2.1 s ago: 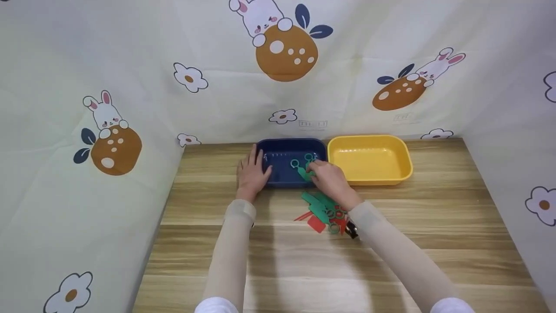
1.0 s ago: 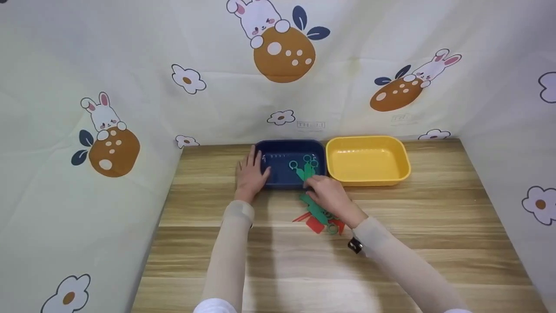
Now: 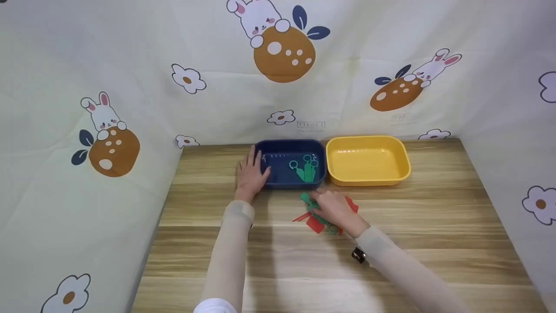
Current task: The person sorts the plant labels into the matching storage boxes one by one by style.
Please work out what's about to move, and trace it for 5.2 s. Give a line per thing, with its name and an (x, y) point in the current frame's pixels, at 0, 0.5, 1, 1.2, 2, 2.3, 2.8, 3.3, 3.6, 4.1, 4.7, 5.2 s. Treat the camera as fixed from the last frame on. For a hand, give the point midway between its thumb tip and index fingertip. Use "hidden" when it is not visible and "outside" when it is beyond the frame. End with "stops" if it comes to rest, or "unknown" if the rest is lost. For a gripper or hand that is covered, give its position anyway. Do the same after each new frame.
green ring-top plant label: hidden hidden (321, 209) (321, 209) (316, 207) (317, 205) (318, 201) (316, 195) (315, 191) (313, 185) (309, 169) (306, 163)
right hand: (307, 207) (310, 213) (311, 208) (311, 208) (310, 209) (311, 207) (311, 202) (311, 196) (311, 189) (310, 177) (308, 163) (306, 158)

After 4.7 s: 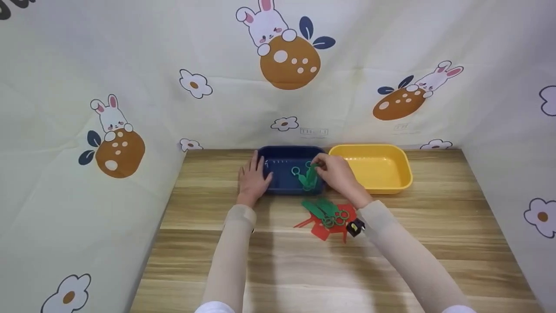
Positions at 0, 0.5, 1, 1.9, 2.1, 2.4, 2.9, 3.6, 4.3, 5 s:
right hand: (310, 169) (308, 164) (306, 172) (307, 181) (306, 182) (304, 185) (302, 193) (305, 207) stops

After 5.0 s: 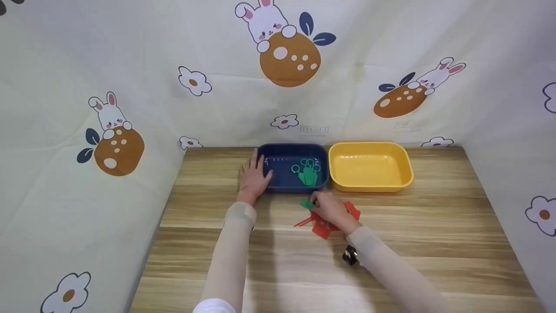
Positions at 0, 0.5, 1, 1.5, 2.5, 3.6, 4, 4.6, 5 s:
green ring-top plant label: (314, 206) (315, 202) (315, 195) (310, 176) (314, 171) stops
right hand: (308, 208) (309, 203) (311, 193) (308, 169) (315, 167) (319, 174) (320, 175) (318, 178) (314, 182)

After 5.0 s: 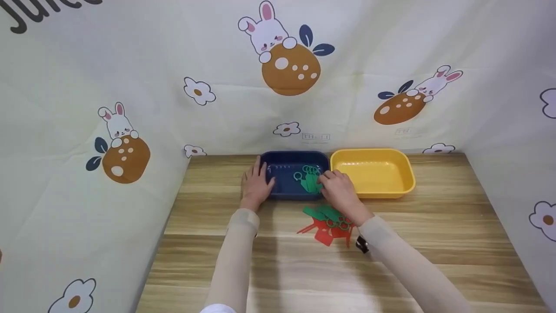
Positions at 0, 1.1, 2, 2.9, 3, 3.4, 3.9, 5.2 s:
right hand: (317, 188) (310, 207) (310, 216) (309, 213) (310, 214) (309, 216) (307, 216) (311, 211)

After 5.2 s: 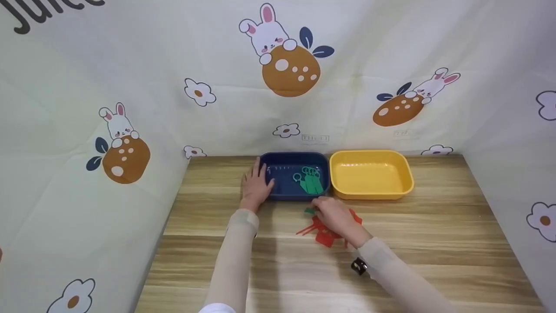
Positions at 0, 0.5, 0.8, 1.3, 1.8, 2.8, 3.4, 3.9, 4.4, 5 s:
green ring-top plant label: (315, 211) (316, 206) (316, 204) (317, 201) (320, 201) (330, 203) (332, 200) (328, 189) (322, 181) (317, 178)
right hand: (310, 212) (311, 209) (311, 206) (314, 201) (315, 198) (329, 202) (331, 198) (328, 185) (322, 176) (317, 171)

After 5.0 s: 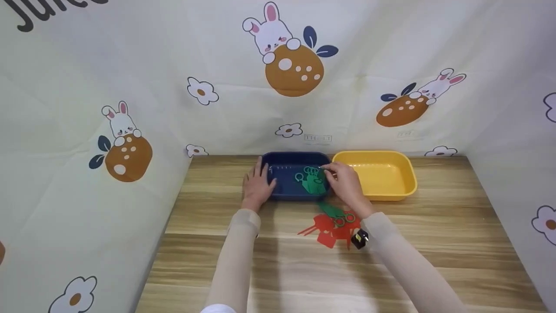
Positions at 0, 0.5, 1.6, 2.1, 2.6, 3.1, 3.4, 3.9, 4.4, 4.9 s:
right hand: (319, 172) (317, 178) (319, 187) (317, 190) (317, 194) (317, 204) (321, 208) (323, 210) stops

